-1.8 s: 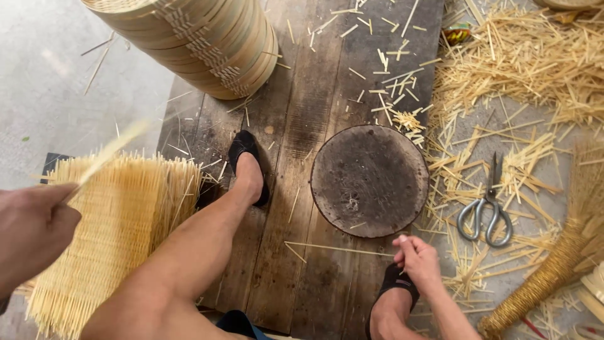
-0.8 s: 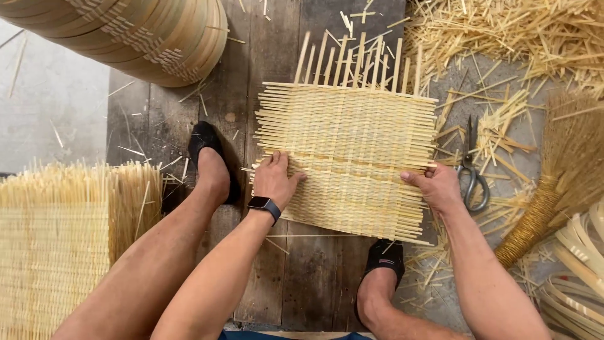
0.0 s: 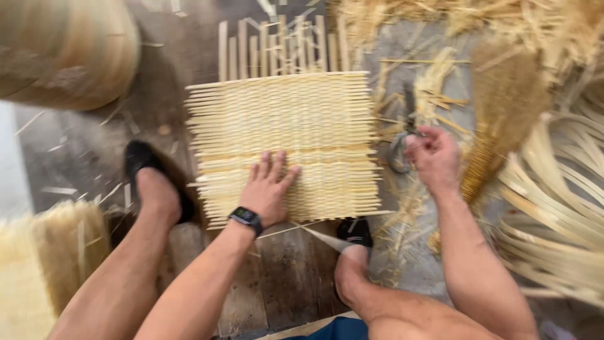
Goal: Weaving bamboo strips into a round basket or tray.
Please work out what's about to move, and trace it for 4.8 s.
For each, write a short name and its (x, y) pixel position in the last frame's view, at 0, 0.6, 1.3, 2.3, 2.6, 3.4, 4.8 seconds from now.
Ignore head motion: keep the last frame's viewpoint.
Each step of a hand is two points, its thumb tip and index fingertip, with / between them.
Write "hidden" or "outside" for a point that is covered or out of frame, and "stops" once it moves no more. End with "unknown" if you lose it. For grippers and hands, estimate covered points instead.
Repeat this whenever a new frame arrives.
single bamboo hoop: hidden hidden hidden hidden hidden (557, 91) (327, 177)
bunch of bamboo hoops: (557, 175) (603, 186) outside outside (601, 182) (536, 166) (536, 166)
left hand: (273, 198)/(300, 164) (296, 219)/(306, 165) (297, 220)/(306, 166) (298, 220)/(308, 164) (297, 220)/(307, 165) (337, 125)/(318, 88) (225, 114)/(220, 141)
right hand: (406, 141)/(416, 130) (557, 188)/(567, 190) (569, 198)/(572, 190) (572, 201)/(565, 187) (522, 151)/(531, 150) outside (410, 93)/(435, 131)

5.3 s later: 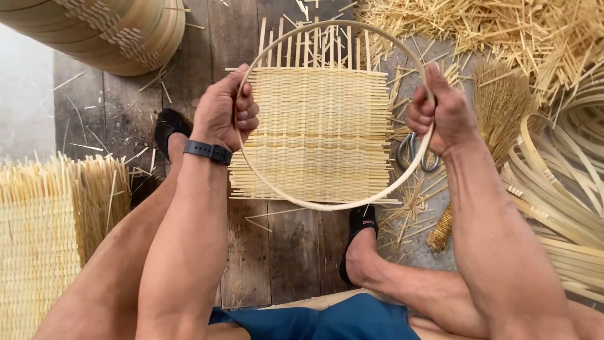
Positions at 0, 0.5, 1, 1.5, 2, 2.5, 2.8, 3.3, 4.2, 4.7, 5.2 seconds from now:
woven bamboo mat: (311, 132) (311, 132) (311, 132) (311, 132) (311, 132) (311, 132) (311, 117) (316, 117) (314, 130) (309, 127) (307, 123)
single bamboo hoop: (335, 114) (311, 114) (309, 129) (310, 129) (308, 130) (306, 141) (315, 125) (315, 124) (315, 131) (310, 129) (309, 123)
left hand: (239, 65)/(238, 92) (238, 100)/(238, 109) (250, 133)/(246, 126) (248, 134)/(245, 128) (249, 138)/(246, 135) (248, 137)/(245, 132) (311, 83)/(304, 65) (308, 72)/(305, 72) (311, 75)/(305, 82) (315, 69)/(303, 83) (311, 67)/(298, 81)
right hand: (433, 64)/(434, 102) (367, 126)/(372, 113) (366, 132)/(371, 125) (366, 135)/(372, 130) (366, 132)/(373, 127) (358, 137)/(363, 133) (297, 204)/(297, 145) (303, 192)/(299, 145) (321, 85)/(322, 82) (343, 91)/(356, 103) (350, 72)/(364, 83)

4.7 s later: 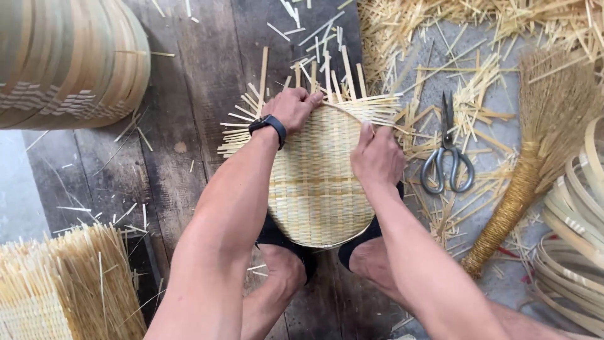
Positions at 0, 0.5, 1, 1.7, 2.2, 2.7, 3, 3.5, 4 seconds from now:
woven bamboo mat: (319, 172) (317, 169) (319, 173) (311, 182) (312, 189) (317, 184) (317, 184) (319, 178) (323, 176)
single bamboo hoop: (321, 174) (318, 170) (321, 175) (313, 183) (316, 188) (317, 187) (317, 187) (319, 179) (325, 173)
left hand: (322, 96)/(310, 109) (317, 92)/(303, 105) (319, 95)/(304, 106) (302, 98)/(292, 93) (254, 132)/(258, 148) (201, 150)/(214, 152) (225, 166)/(229, 175) (251, 148)/(249, 145) (225, 148)/(246, 148)
right hand: (360, 125)/(377, 133) (368, 107)/(388, 109) (355, 106)/(358, 128) (302, 75)/(299, 80) (255, 132)/(272, 126) (382, 134)/(387, 112) (486, 201)/(495, 187) (366, 176)/(375, 172) (411, 152)/(400, 148)

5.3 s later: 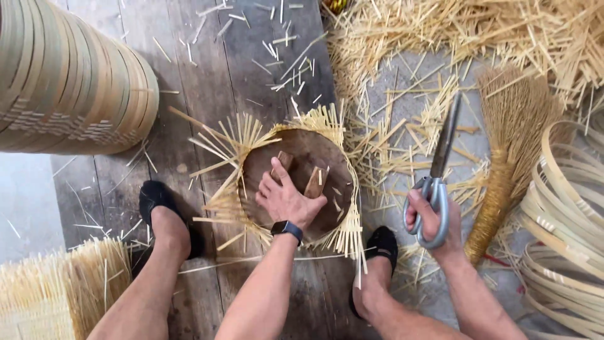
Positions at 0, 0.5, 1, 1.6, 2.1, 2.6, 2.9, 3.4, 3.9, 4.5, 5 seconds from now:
woven bamboo mat: (288, 184) (290, 178) (290, 183) (290, 182) (292, 187) (296, 186) (295, 179) (294, 180) (292, 184) (298, 187) (298, 193)
round wooden mold: (298, 185) (299, 177) (299, 180) (298, 181) (301, 186) (304, 187) (301, 183) (302, 184) (299, 188) (304, 191) (304, 196)
metal scissors: (436, 179) (391, 164) (398, 179) (381, 169) (376, 162) (365, 152) (373, 157) (370, 158) (374, 163) (361, 155) (358, 164)
left hand: (322, 196)/(272, 155) (320, 191)/(268, 149) (321, 205)/(282, 148) (324, 205)/(280, 150) (314, 212)/(292, 149) (306, 220)/(305, 154) (321, 222)/(289, 155) (326, 209)/(271, 162) (335, 192)/(273, 162) (333, 184)/(278, 164) (336, 197)/(289, 162)
right hand: (410, 192)/(409, 203) (359, 182)/(363, 192) (373, 195)/(385, 201) (387, 179)/(403, 179) (381, 174)/(399, 165) (370, 167)/(395, 156) (393, 171)/(399, 167) (387, 173)/(395, 169) (388, 172)/(400, 171) (376, 171)/(394, 160) (377, 178)/(391, 154)

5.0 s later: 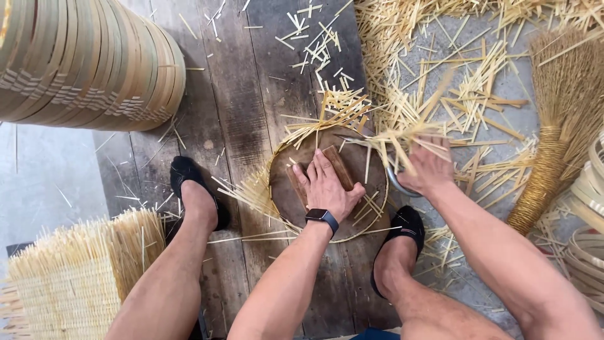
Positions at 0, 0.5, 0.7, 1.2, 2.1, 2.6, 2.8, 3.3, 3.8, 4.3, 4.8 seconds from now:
metal scissors: (385, 151) (382, 150) (406, 150) (400, 149) (370, 140) (372, 145) (391, 149) (389, 151) (471, 111) (377, 151) (392, 162)
left hand: (362, 185)/(313, 148) (354, 197)/(323, 150) (349, 205)/(327, 156) (331, 211)/(333, 161) (326, 211)/(339, 179) (354, 195)/(289, 178) (344, 206)/(291, 174) (338, 217)/(300, 168) (360, 194)/(304, 161) (351, 196)/(307, 153) (357, 196)/(308, 153)
right hand: (405, 166)/(422, 141) (391, 153)/(417, 130) (419, 159)/(427, 150) (416, 159)/(427, 153) (390, 159)/(409, 137) (380, 160)/(407, 146) (406, 159)/(420, 153) (404, 159)/(416, 146) (430, 135)/(441, 141) (365, 173)/(378, 187) (397, 181)/(423, 160)

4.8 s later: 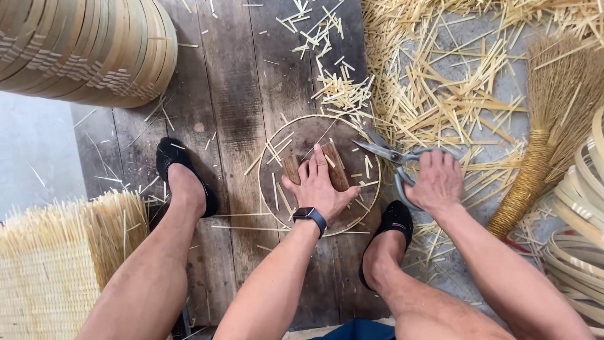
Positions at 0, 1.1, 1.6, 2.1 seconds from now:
metal scissors: (396, 158) (394, 142) (446, 163) (480, 128)
left hand: (360, 190)/(312, 144) (346, 212)/(328, 150) (347, 213)/(330, 150) (351, 214)/(331, 152)
right hand: (400, 177)/(428, 157) (405, 152)/(416, 147) (436, 171)/(453, 177) (471, 137)/(483, 146)

